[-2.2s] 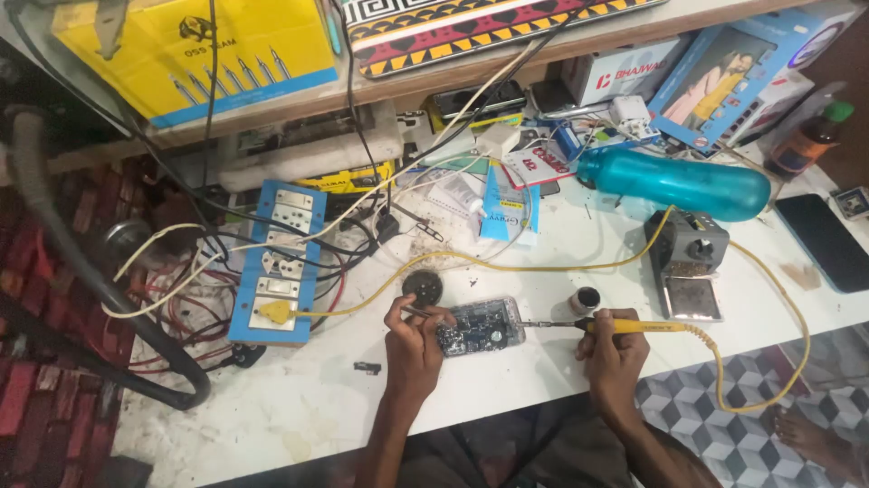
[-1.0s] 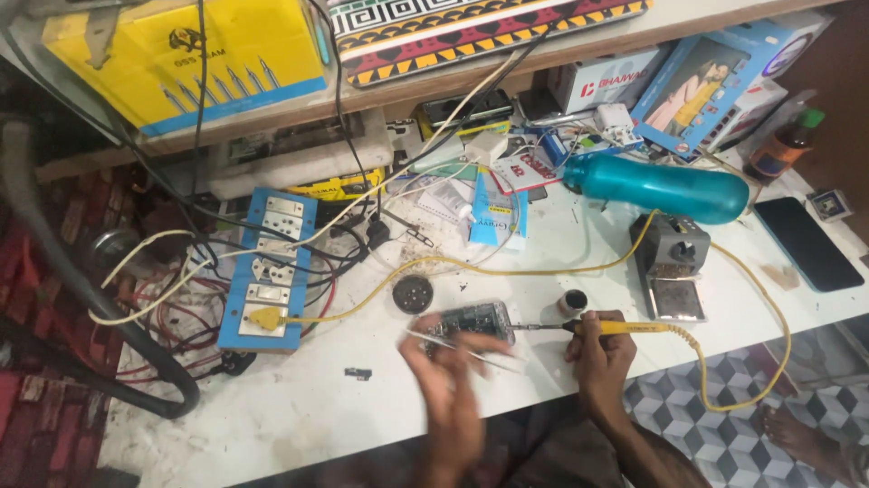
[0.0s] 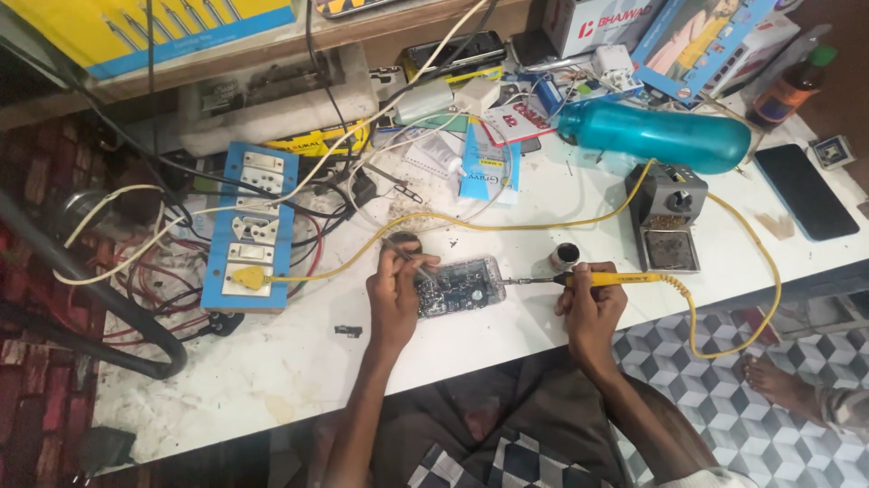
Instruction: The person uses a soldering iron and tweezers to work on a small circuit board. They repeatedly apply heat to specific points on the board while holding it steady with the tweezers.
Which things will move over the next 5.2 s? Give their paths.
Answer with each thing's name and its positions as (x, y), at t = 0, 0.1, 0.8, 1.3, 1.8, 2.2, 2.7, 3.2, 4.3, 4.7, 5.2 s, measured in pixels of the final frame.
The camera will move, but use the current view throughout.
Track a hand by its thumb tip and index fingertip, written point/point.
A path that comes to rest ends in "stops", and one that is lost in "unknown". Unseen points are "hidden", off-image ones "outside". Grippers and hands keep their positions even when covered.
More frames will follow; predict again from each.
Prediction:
left hand: (410, 258)/(416, 246) (413, 260)/(418, 246) (432, 275)/(414, 241) (423, 274)/(398, 243) (422, 273)/(386, 237) (426, 275)/(395, 243) (423, 275)/(393, 243) (425, 280)/(396, 250) stops

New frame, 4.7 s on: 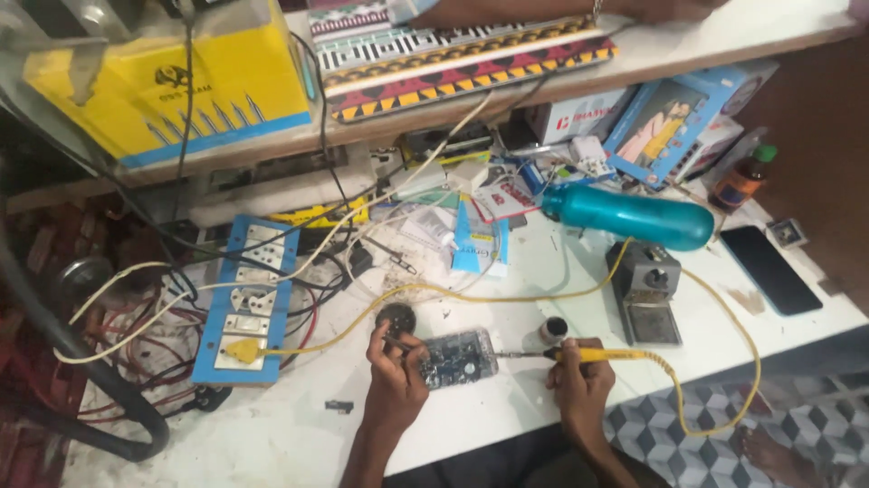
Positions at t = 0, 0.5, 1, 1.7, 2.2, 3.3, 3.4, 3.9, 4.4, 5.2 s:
metal tweezers: (405, 346) (404, 345) (405, 345) (784, 416) (452, 371) (399, 349) (403, 342) (403, 347) (404, 353) (397, 358)
left hand: (416, 352)/(385, 324) (416, 353)/(388, 326) (419, 350)/(386, 320) (581, 377)/(546, 314) (457, 369)/(411, 341) (403, 341)/(417, 339) (402, 339)/(417, 336) (399, 341)/(411, 333) (399, 343)/(408, 338) (396, 353)/(404, 349)

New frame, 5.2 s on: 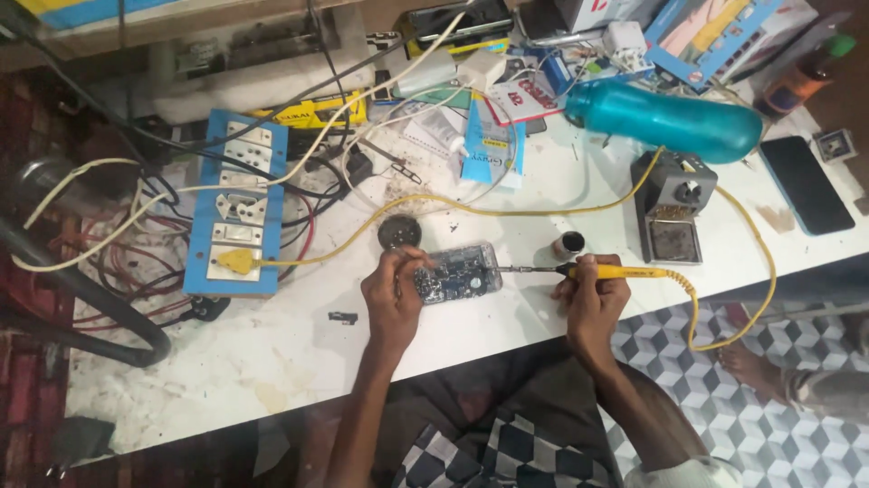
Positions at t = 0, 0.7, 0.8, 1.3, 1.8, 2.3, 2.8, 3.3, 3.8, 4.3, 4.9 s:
yellow soldering iron: (602, 271) (601, 261) (601, 263) (597, 252) (602, 262) (600, 267) (598, 271) (599, 273) (601, 268) (606, 276) (607, 275)
left hand: (410, 260)/(418, 255) (410, 259)/(416, 257) (409, 258)/(416, 258) (410, 260)/(417, 261) (409, 260)/(414, 262) (409, 258)/(414, 257) (408, 259)/(412, 259) (407, 262)/(413, 262) (405, 255)/(412, 257) (413, 262)/(412, 263) (415, 261)/(401, 238)
right hand: (590, 257)/(579, 265) (592, 244)/(578, 259) (591, 245)/(578, 258) (587, 238)/(573, 251) (599, 246)/(588, 260) (589, 255)/(580, 266) (587, 256)/(579, 268) (587, 255)/(579, 266) (586, 253)/(581, 264) (590, 262)/(582, 272) (594, 261)/(584, 273)

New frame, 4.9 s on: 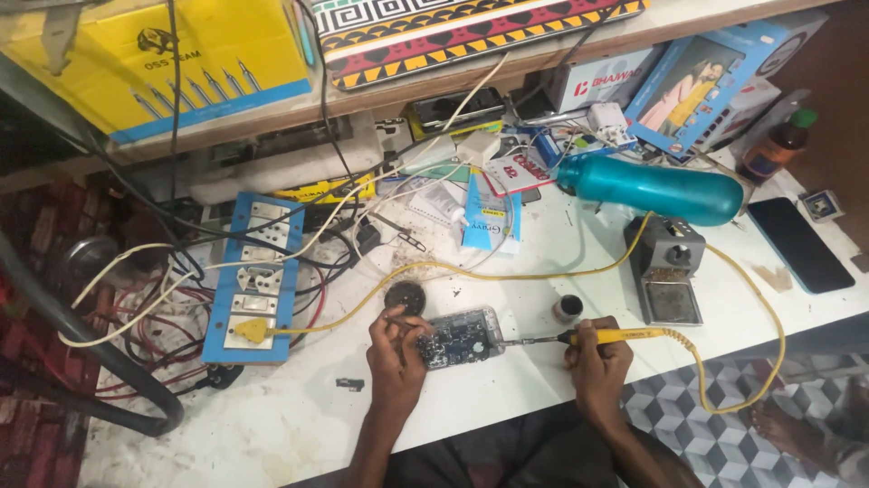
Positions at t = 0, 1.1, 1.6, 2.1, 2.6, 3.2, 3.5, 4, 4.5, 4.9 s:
yellow soldering iron: (600, 336) (597, 336) (596, 336) (595, 332) (593, 334) (598, 327) (595, 324) (588, 325) stops
metal tweezers: (409, 324) (407, 328) (403, 328) (403, 326) (404, 326) (399, 324) (395, 320) (392, 322) stops
left hand: (412, 327)/(399, 305) (408, 332)/(384, 300) (408, 333)/(373, 299) (409, 334)/(383, 303) (410, 332)/(387, 304) (401, 328)/(378, 301) stops

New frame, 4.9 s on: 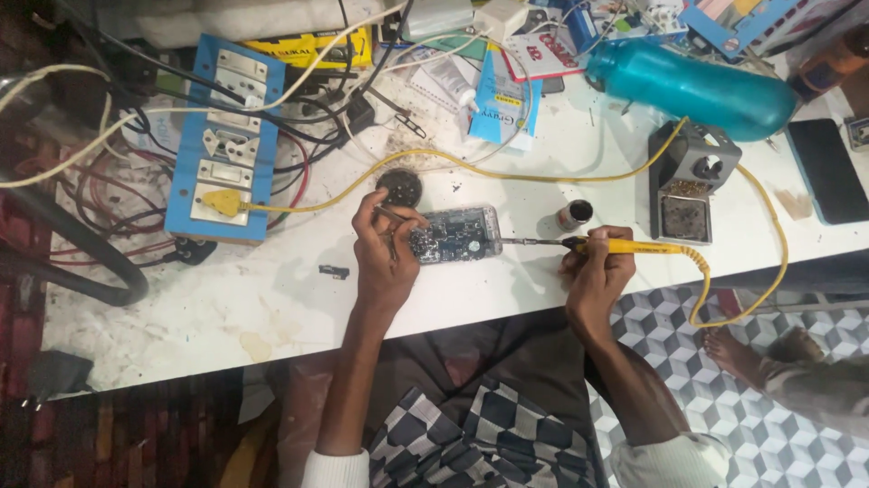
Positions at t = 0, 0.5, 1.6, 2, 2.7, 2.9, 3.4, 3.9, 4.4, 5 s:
yellow soldering iron: (608, 245) (597, 299) (551, 361) (545, 342) (620, 283) (625, 243) (602, 246) (602, 246) (601, 240) (598, 240)
right hand: (601, 232)/(592, 239) (583, 289)/(587, 282) (592, 370)/(565, 340) (544, 342)/(540, 317) (608, 272)/(601, 269) (627, 226)/(610, 230) (591, 227)/(577, 233) (594, 229)/(579, 237) (590, 227)/(577, 235) (588, 225)/(574, 236)

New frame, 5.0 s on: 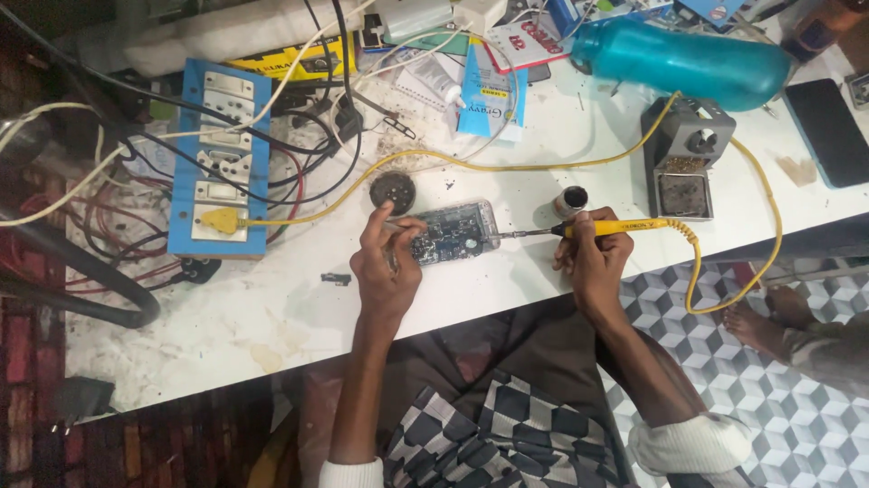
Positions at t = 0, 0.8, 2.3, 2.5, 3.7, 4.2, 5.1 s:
yellow soldering iron: (597, 228) (598, 230) (597, 230) (595, 230) (610, 227) (611, 226) (617, 234)
metal tweezers: (403, 228) (401, 227) (401, 232) (401, 233) (395, 225) (402, 221) (394, 210)
left hand: (404, 228)/(386, 201) (403, 230)/(384, 202) (406, 231)/(388, 209) (405, 231)/(387, 209) (402, 229)/(377, 199) (405, 229)/(382, 199) (394, 210)/(363, 178)
right hand: (585, 213)/(572, 226) (585, 214)/(575, 229) (593, 213)/(578, 227) (587, 214)/(574, 228) (614, 211)/(592, 223) (611, 214)/(595, 227) (627, 213)/(595, 228)

